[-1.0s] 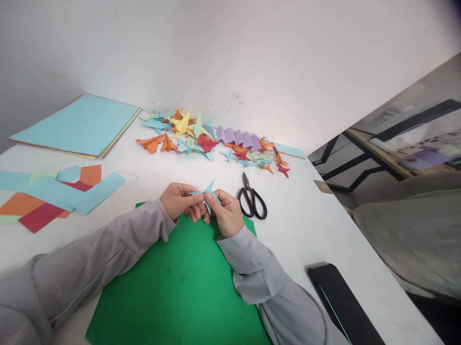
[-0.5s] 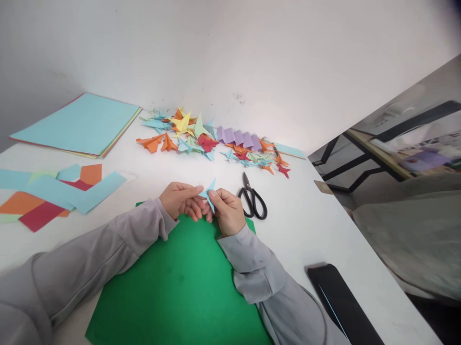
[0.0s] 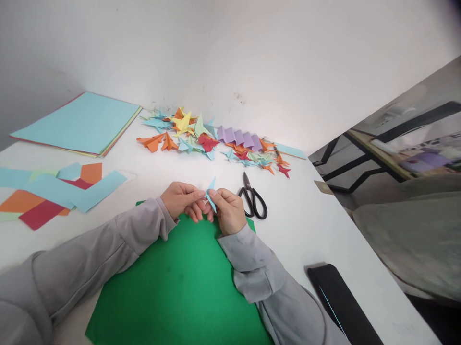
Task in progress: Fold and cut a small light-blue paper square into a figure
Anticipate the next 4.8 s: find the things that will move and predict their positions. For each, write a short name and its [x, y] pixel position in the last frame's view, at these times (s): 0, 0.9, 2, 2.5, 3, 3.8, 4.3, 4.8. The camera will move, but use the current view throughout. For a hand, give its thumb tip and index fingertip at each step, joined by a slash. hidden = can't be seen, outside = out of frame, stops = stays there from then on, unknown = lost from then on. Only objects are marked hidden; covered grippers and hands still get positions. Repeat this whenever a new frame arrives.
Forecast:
left hand: [212, 193]/[205, 205] [211, 193]/[202, 198] [205, 182]/[205, 200] [215, 199]/[203, 208] [213, 198]/[204, 210] [209, 194]/[205, 204] stops

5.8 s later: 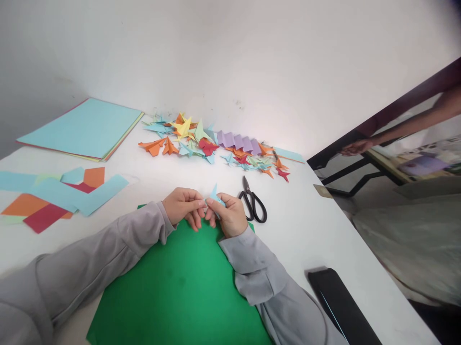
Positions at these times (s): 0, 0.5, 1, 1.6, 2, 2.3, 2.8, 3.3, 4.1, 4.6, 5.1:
light-blue origami figure: [214, 197] [218, 194] [217, 196] [212, 198] [211, 198] [207, 200] stops
left hand: [213, 204]/[204, 209] [207, 194]/[199, 198] [208, 195]/[199, 200] [212, 206]/[202, 208] [213, 205]/[201, 207] [209, 201]/[200, 204] [213, 201]/[199, 202] [214, 206]/[199, 206] [212, 204]/[200, 206] [212, 204]/[200, 208] [214, 212]/[200, 211]
right hand: [206, 199]/[210, 208] [214, 192]/[218, 203] [212, 194]/[215, 203] [205, 200]/[207, 210] [204, 200]/[208, 208] [209, 195]/[206, 208] [212, 193]/[209, 207] [206, 197]/[207, 209] [203, 205]/[205, 208] [205, 199]/[208, 208] [205, 202]/[208, 213]

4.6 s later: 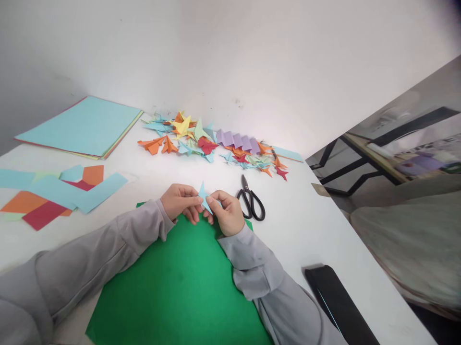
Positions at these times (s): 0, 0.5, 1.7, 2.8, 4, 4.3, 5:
left hand: [211, 202]/[199, 206] [213, 209]/[199, 209] [208, 204]/[201, 204] [200, 194]/[198, 189] [208, 202]/[206, 196] [207, 204]/[205, 199] [211, 204]/[209, 201]
right hand: [204, 197]/[207, 206] [204, 200]/[207, 211] [222, 191]/[217, 200] [224, 185]/[214, 201] [205, 200]/[210, 197] [206, 202]/[209, 200] [208, 204]/[208, 202]

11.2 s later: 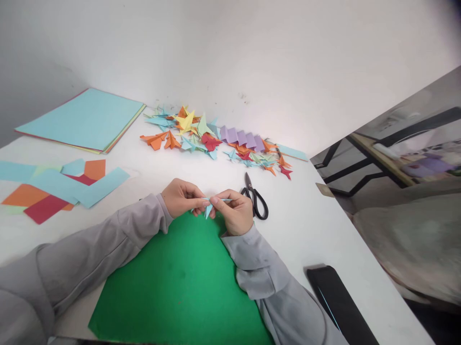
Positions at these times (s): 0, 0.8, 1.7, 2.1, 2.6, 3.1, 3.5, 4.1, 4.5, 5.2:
light-blue origami figure: [209, 205] [209, 204] [205, 206] [204, 204] [201, 207] [199, 207] [199, 207] [201, 207] [203, 206] [200, 198]
left hand: [215, 206]/[207, 205] [214, 203]/[206, 205] [214, 200]/[205, 211] [212, 197]/[207, 206] [213, 201]/[210, 202] [213, 202]/[207, 201] [213, 202]/[207, 202] [210, 201]/[206, 201] [212, 202]/[207, 201] [208, 198]/[213, 200]
right hand: [209, 199]/[213, 201] [208, 201]/[212, 201] [202, 207]/[210, 203] [215, 194]/[211, 202] [211, 198]/[214, 199] [214, 196]/[212, 199] [212, 197]/[212, 200] [217, 193]/[212, 199] [215, 192]/[212, 201] [210, 199]/[210, 193]

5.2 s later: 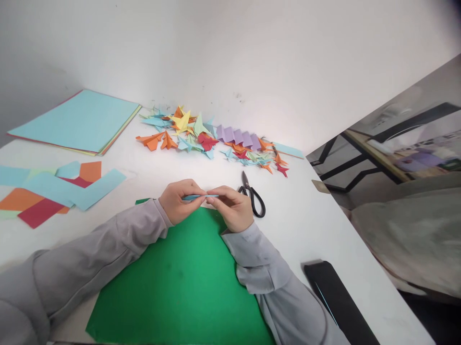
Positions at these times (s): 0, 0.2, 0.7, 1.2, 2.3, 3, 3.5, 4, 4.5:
right hand: [207, 199]/[207, 193] [208, 199]/[206, 196] [209, 200]/[206, 199] [209, 201]/[208, 201] [209, 201]/[208, 199] [210, 203]/[210, 196] [211, 201]/[210, 198] [208, 201]/[208, 201] [212, 199]/[213, 200]

